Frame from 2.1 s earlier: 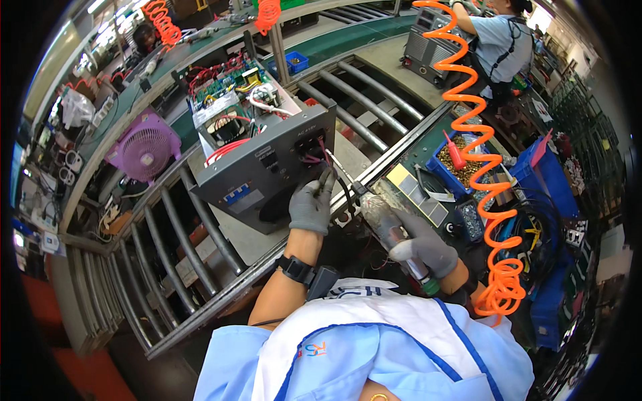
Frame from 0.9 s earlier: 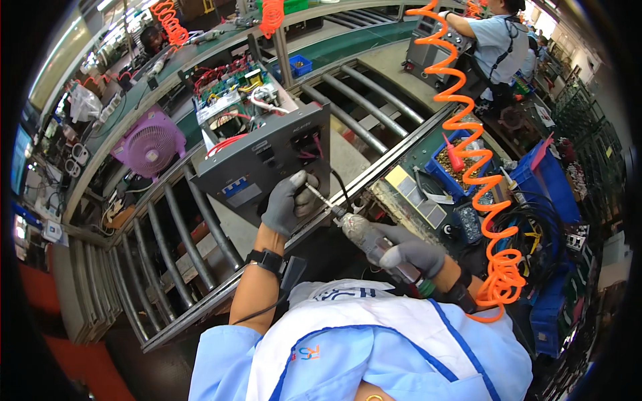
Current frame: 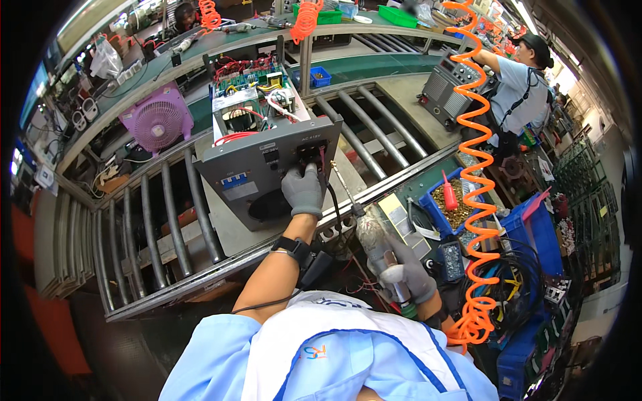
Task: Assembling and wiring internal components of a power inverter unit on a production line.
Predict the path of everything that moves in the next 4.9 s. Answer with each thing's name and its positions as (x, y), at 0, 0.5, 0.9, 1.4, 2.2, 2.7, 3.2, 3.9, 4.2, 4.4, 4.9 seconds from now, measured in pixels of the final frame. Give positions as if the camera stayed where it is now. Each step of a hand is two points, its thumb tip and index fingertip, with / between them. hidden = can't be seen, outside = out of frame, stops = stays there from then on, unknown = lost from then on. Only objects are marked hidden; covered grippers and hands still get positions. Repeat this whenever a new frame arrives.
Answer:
pneumatic screwdriver: (379, 253) (375, 247) (371, 240) (360, 241) (361, 269) (363, 269) (360, 261) (356, 239) (354, 239) (354, 242) (345, 241)
left hand: (314, 161)/(303, 166) (319, 166)/(322, 167) (320, 165)/(323, 166) (318, 164)/(318, 174) (303, 178)/(311, 187) (304, 177)/(309, 190) (300, 170)/(310, 181) (307, 165)/(308, 166) stops
right hand: (389, 278)/(370, 240) (382, 272)/(369, 228) (375, 259)/(360, 224) (363, 260)/(348, 226) (368, 295)/(352, 252) (368, 295)/(353, 251) (366, 284)/(343, 249) (358, 262)/(343, 226) (354, 263)/(343, 223) (355, 269)/(343, 228) (343, 267)/(336, 222)

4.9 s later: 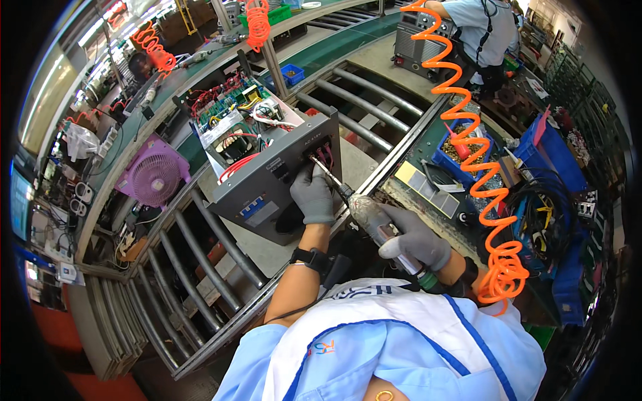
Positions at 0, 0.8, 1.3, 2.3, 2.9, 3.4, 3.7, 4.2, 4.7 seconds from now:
power inverter chassis: (261, 153) (261, 153) (261, 153) (262, 156) (239, 168) (232, 168) (227, 170) (227, 164) (232, 159)
pneumatic screwdriver: (381, 228) (457, 243) hidden hidden hidden hidden hidden hidden hidden
left hand: (318, 161)/(320, 164) (309, 157)/(314, 172) (311, 171)/(315, 177) (194, 174)/(212, 186) (141, 202)/(156, 208) (118, 200)/(130, 205) (120, 230)/(123, 224) (151, 198)/(146, 201) (158, 180)/(148, 177)
right hand: (388, 254)/(366, 212) (456, 219)/(459, 212) (507, 210)/(524, 202) (334, 106)/(324, 110) (294, 190)/(280, 170) (305, 90)/(307, 67) (299, 90)/(297, 84) (311, 95)/(311, 89) (338, 118)/(339, 111)

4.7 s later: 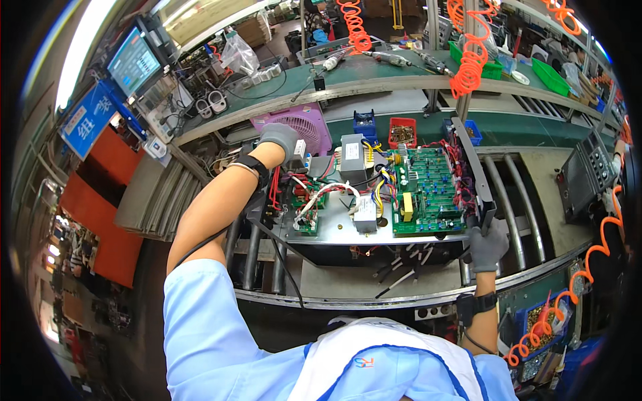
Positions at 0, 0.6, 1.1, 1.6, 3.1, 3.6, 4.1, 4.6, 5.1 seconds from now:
red wires: (275, 185) (287, 187) (268, 180) (267, 160) (277, 166) (280, 164) (282, 163) (282, 157) (287, 164)
left hand: (291, 154)/(284, 143) (303, 157)/(296, 160) (291, 160)/(290, 171) (260, 153)/(260, 161) (268, 156)/(277, 156) (261, 182)/(275, 161) (258, 185)/(272, 163) (266, 194)/(279, 165) (248, 184)/(251, 169)
right hand: (479, 227)/(485, 221) (479, 220)/(488, 218) (296, 213)/(307, 207) (306, 205)/(314, 205) (283, 184)/(286, 185) (279, 194)/(283, 188) (276, 194)/(280, 188) (280, 167)/(286, 169) (286, 185)/(291, 182)

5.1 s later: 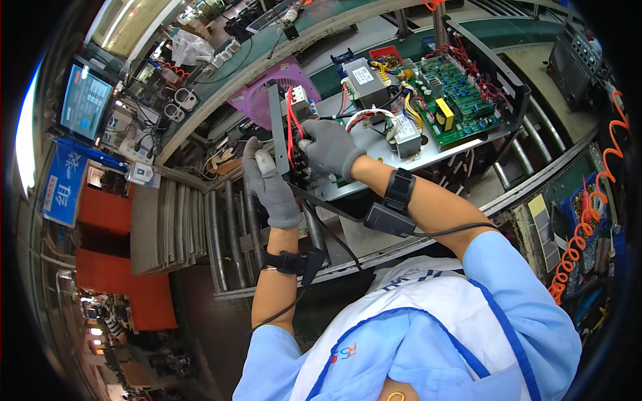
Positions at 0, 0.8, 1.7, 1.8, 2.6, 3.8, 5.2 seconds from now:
handful of silver nuts: hidden hidden hidden hidden hidden (435, 212) (306, 233)
left hand: (260, 151)/(256, 137) (293, 164)/(270, 157) (576, 244)/(578, 245) (580, 247)/(581, 247) (578, 253)/(579, 253) (437, 193)/(446, 190) (283, 226)/(301, 210)
right hand: (301, 140)/(305, 137) (367, 169)/(353, 153) (562, 285)/(563, 287) (560, 286)/(561, 287) (576, 284)/(574, 282) (471, 212)/(464, 211) (308, 167)/(309, 160)

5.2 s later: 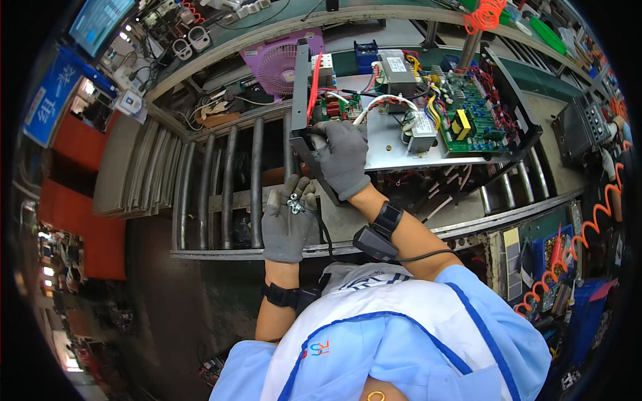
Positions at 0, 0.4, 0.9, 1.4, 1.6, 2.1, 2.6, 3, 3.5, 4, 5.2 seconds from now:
handful of silver nuts: (295, 204) (307, 198) (312, 194) (311, 191) (311, 191) (310, 192) (313, 199) (315, 197) (317, 202) (321, 200) (315, 198)
left hand: (272, 190)/(295, 178) (286, 183)/(308, 173) (296, 173)/(312, 164) (293, 173)/(311, 168) (294, 172)/(312, 169) (292, 175)/(311, 175) (299, 182)/(311, 180) (295, 181)/(313, 178) (296, 187)/(317, 180) (300, 182)/(323, 175) (284, 179)/(319, 166)
right hand: (316, 135)/(320, 128) (316, 136)/(318, 134) (315, 142)/(314, 140) (319, 126)/(319, 117) (317, 126)/(318, 118) (315, 130)/(317, 124) (312, 118)/(314, 108) (311, 120)/(317, 114) (321, 108)/(323, 96) (315, 117)/(318, 113) (321, 137)/(323, 127)

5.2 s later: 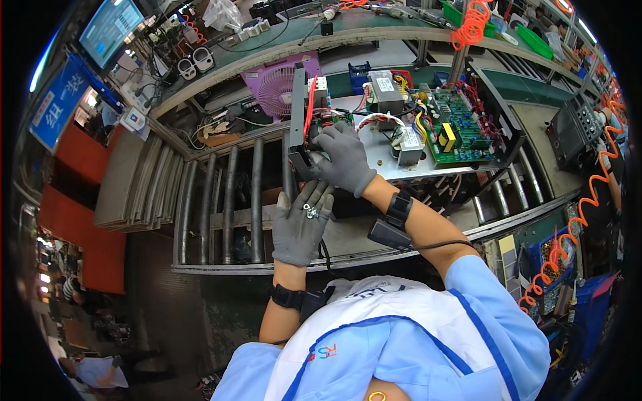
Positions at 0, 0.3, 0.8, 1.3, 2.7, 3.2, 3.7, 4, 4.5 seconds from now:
handful of silver nuts: (311, 211) (309, 207) (309, 208) (317, 211) (317, 212) (320, 210) (319, 212) (322, 213) (325, 207)
left hand: (282, 193)/(315, 181) (279, 189)/(312, 180) (280, 189)/(311, 179) (292, 191)/(321, 183) (283, 195)/(316, 182) (291, 188)/(324, 182) (289, 191)/(322, 184) (292, 190)/(326, 186) (296, 184)/(330, 177)
right hand: (316, 154)/(318, 145) (313, 152)/(317, 144) (310, 148)/(317, 147) (327, 156)/(322, 149) (312, 144)/(314, 135) (315, 143)/(320, 143) (312, 143)/(316, 141) (322, 155)/(320, 150) (330, 156)/(325, 153)

